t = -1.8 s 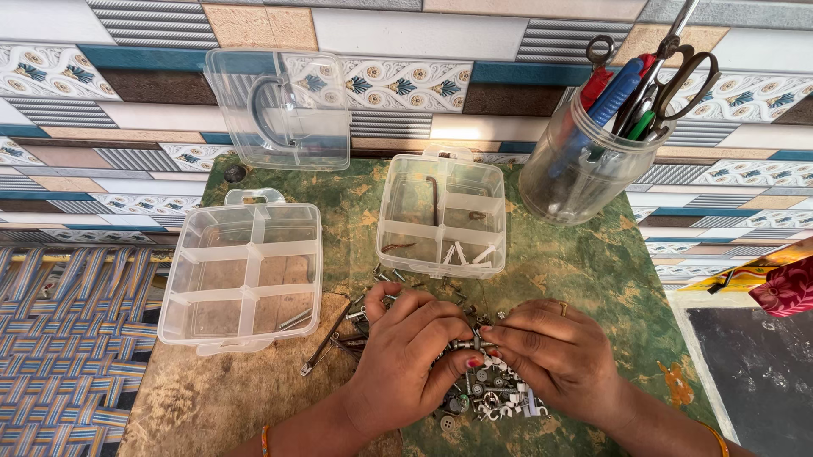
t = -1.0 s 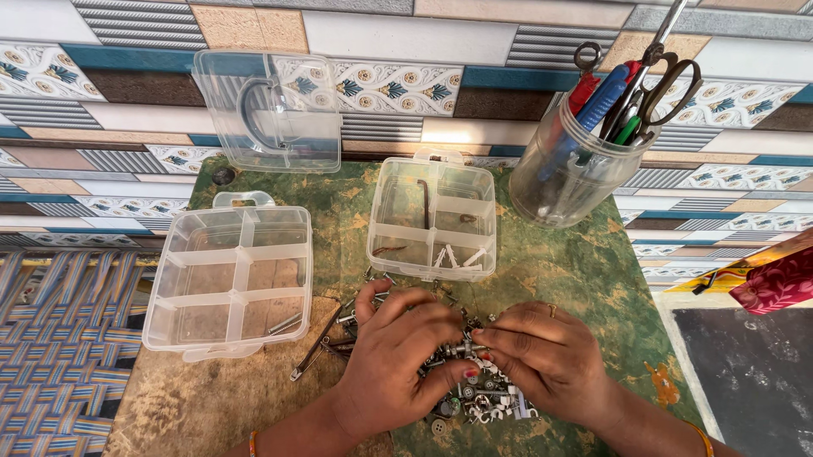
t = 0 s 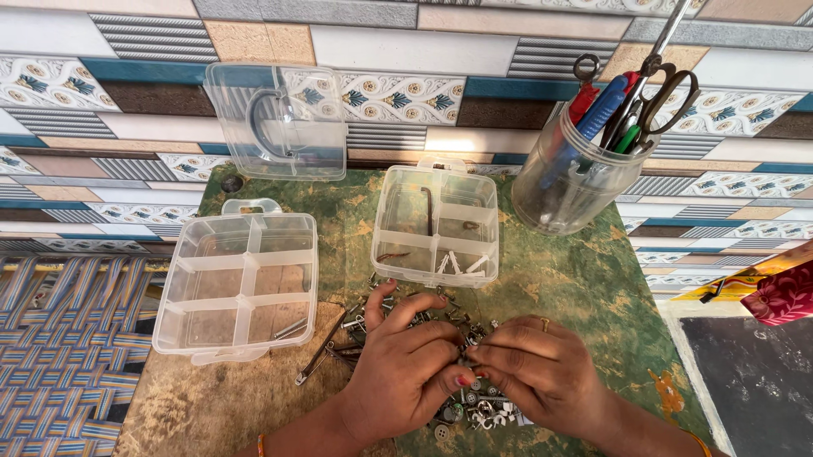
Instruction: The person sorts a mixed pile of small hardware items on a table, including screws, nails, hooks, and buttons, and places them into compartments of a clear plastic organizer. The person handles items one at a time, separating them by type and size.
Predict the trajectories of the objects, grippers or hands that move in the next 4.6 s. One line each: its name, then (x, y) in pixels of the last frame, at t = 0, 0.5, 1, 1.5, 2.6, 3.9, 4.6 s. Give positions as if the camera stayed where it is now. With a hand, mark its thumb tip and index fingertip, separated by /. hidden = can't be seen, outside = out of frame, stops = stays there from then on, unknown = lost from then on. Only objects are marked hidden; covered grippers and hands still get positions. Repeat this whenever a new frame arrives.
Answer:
metal screw with washer: (465, 359) (468, 355) (455, 378) hidden (462, 368) hidden (390, 255)
left hand: (478, 376)/(457, 356) (481, 376)/(462, 353) (459, 350)/(457, 351) (457, 349)/(449, 352) (472, 368)/(458, 340) (404, 302)/(411, 260) (372, 382)/(382, 349)
right hand: (478, 372)/(476, 352) (478, 375)/(477, 357) (478, 370)/(489, 355) (481, 370)/(479, 356) (483, 359)/(483, 347) (494, 355)/(485, 329) (585, 273)/(523, 255)

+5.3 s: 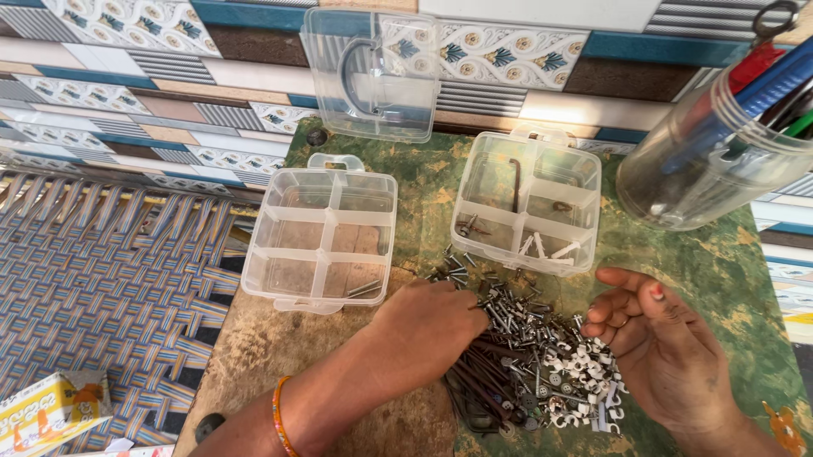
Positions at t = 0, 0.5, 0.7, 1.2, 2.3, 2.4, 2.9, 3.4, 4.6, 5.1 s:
long rusty nail: hidden (467, 266) (456, 221) hidden hidden hidden (527, 194) stops
left hand: (453, 336)/(462, 331) (476, 275)/(490, 274) (473, 227)/(484, 217) (519, 167)/(522, 157) (510, 189)/(522, 180) (511, 185)/(521, 179) (741, 367)/(758, 347) (648, 414)/(664, 372) outside/(694, 401) (548, 364)/(535, 348)
right hand: (656, 288)/(602, 277) (649, 295)/(601, 285) (624, 307)/(600, 285) (610, 329)/(602, 310) (599, 331)/(596, 311) (599, 332)/(593, 313) (595, 329)/(591, 312) (585, 348)/(582, 332) (540, 376)/(531, 363) (577, 355)/(577, 337)

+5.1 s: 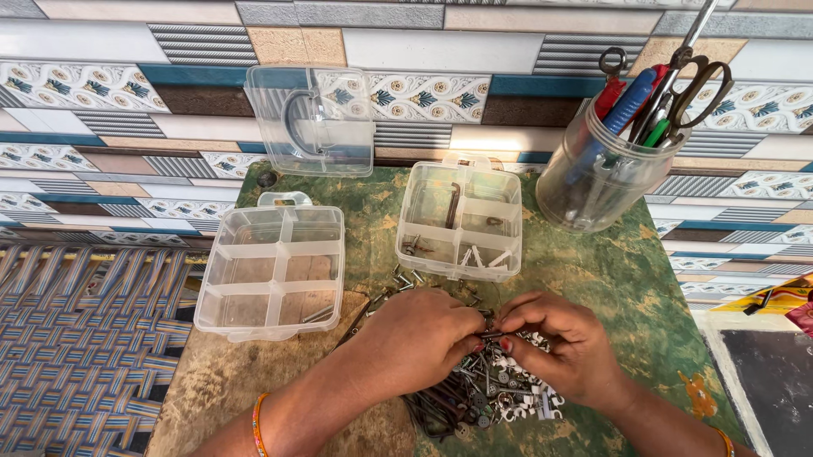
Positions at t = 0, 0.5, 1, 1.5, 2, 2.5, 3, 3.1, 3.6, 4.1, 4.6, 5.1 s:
long rusty nail with flat head: (490, 335) (442, 180) (446, 187) (450, 194) (454, 201) (443, 202) stops
left hand: (479, 352)/(467, 340) (432, 195)/(427, 189) (440, 193)/(438, 184) (442, 199)/(443, 196) (441, 195)/(436, 184) (419, 373)/(415, 363) (423, 390)/(417, 386) (419, 386)/(415, 385) (417, 394)/(416, 384) (413, 398)/(419, 388) (420, 391)/(422, 382) (425, 383)/(432, 369)
right hand: (506, 344)/(503, 326) (524, 305)/(517, 281) (523, 303)/(516, 282) (522, 301)/(514, 284) (525, 300)/(519, 281) (521, 317)/(515, 296) (468, 413)/(456, 395) (466, 408)/(458, 387) (467, 407)/(464, 388) (467, 405)/(465, 384) (469, 403)/(464, 383) (476, 394)/(461, 367)

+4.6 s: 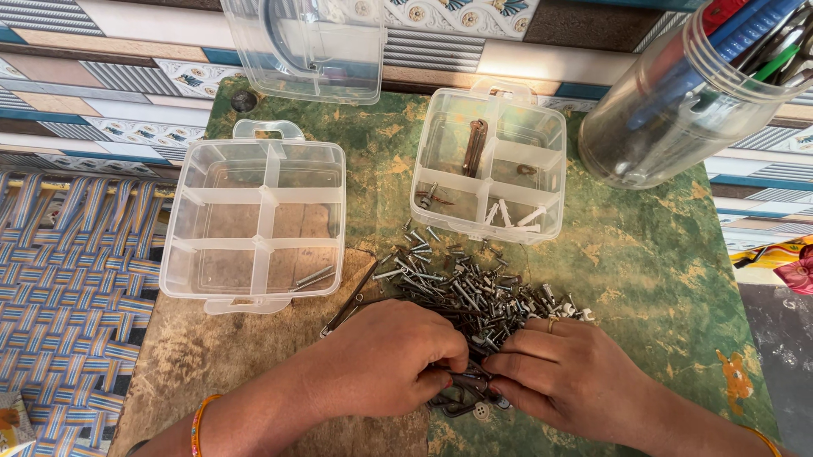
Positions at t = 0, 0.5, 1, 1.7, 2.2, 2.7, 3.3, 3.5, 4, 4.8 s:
bunch of long rusty nails: (470, 381) (473, 373) (511, 362) (515, 318) (511, 318) (507, 318) (513, 322) (513, 322) (508, 324) (508, 345)
left hand: (443, 384)/(447, 373) (451, 376)/(460, 359) (467, 356)/(470, 345) (447, 306)/(484, 276) (450, 317)/(485, 267) (458, 324)/(491, 272) (463, 335)/(493, 287) (465, 336)/(495, 297) (465, 345)/(497, 312) (489, 384)/(501, 338)
right hand: (497, 393)/(493, 371) (507, 385)/(492, 355) (503, 389)/(505, 355) (560, 328)/(552, 305) (558, 326)/(550, 303) (556, 326)/(546, 304) (550, 329)/(542, 291) (547, 331)/(537, 290) (544, 334)/(534, 297) (524, 350)/(523, 304)

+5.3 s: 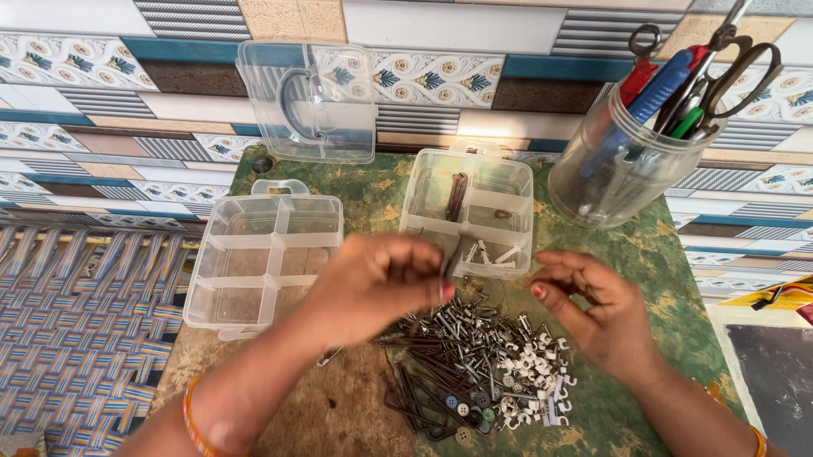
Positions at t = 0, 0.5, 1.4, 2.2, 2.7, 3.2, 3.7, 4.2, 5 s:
bunch of long rusty nails: (453, 258) (451, 234) (448, 205) (453, 204) (454, 206) (456, 192) stops
left hand: (443, 294)/(444, 286) (438, 182)/(438, 171) (445, 180)/(441, 170) (447, 172)/(445, 162) (449, 173)/(448, 162) (460, 231)/(479, 219) (403, 354)/(411, 350) (421, 368)/(422, 351) (441, 324)/(453, 309)
right hand: (538, 294)/(537, 257) (541, 287)/(541, 253) (537, 291)/(537, 256) (536, 290)/(536, 258) (535, 291)/(535, 258) (532, 292)/(531, 259) (532, 298)/(531, 265) (525, 318)/(522, 282) (505, 340)/(502, 304)

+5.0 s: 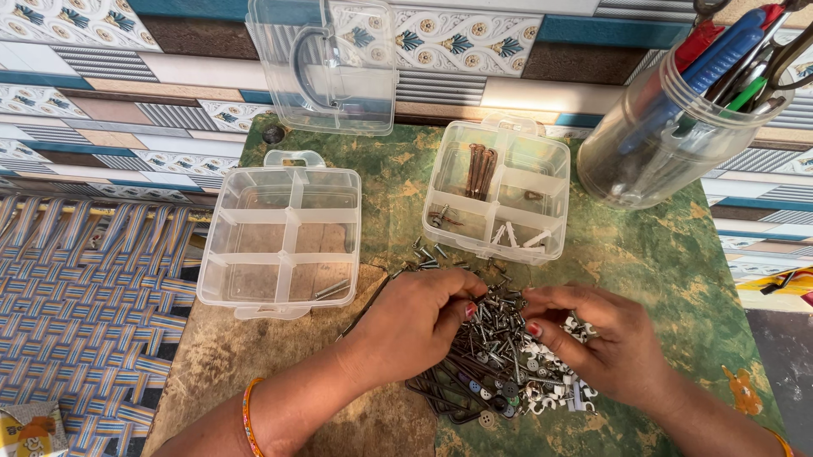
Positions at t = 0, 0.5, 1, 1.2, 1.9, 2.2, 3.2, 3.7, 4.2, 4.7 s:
pair of long rusty nails: (471, 305) (486, 308) (506, 325) (506, 324) (516, 331) (516, 336) (516, 349) (451, 248) hidden hidden
left hand: (465, 312)/(477, 297) (484, 317)/(495, 288) (504, 330)/(510, 302) (501, 330)/(506, 302) (517, 346)/(518, 343) (516, 346)/(520, 346) (517, 352)/(519, 348) (489, 258)/(483, 258) (470, 155)/(467, 147) (462, 149)/(458, 142)
right hand: (531, 329)/(529, 293) (498, 380)/(511, 287) (504, 371)/(522, 294) (500, 389)/(522, 296) (501, 384)/(527, 291) (501, 386)/(529, 295) (498, 391)/(527, 308) (517, 382)/(568, 279) (559, 326)/(611, 245) (568, 323)/(605, 250)

